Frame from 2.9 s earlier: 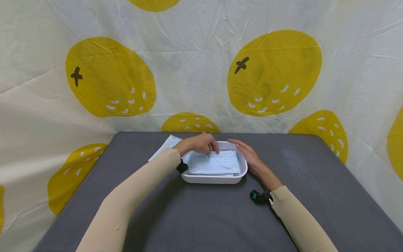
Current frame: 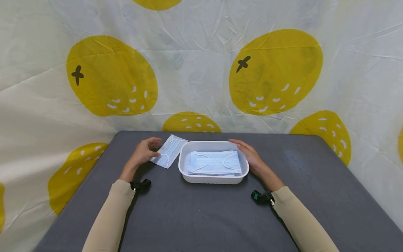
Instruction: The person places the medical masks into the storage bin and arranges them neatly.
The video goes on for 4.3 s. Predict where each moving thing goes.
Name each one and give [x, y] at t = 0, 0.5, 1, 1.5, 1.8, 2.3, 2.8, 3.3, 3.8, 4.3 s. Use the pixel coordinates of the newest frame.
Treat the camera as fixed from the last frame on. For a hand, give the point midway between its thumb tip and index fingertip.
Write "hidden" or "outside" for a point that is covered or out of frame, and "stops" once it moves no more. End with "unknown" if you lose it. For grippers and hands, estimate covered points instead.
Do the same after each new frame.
light blue medical mask: [169, 151] [169, 151] [166, 153] [165, 153] [164, 153] [162, 150] [162, 143] [165, 139] [170, 138] [176, 138]
left hand: [163, 148] [163, 149] [162, 152] [164, 152] [163, 153] [161, 150] [161, 144] [163, 140] [169, 139] [174, 138]

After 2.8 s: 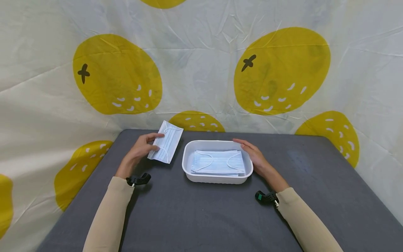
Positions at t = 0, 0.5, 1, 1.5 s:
light blue medical mask: [166, 142] [168, 139] [174, 137] [179, 137]
left hand: [164, 143] [167, 139] [172, 138] [177, 138]

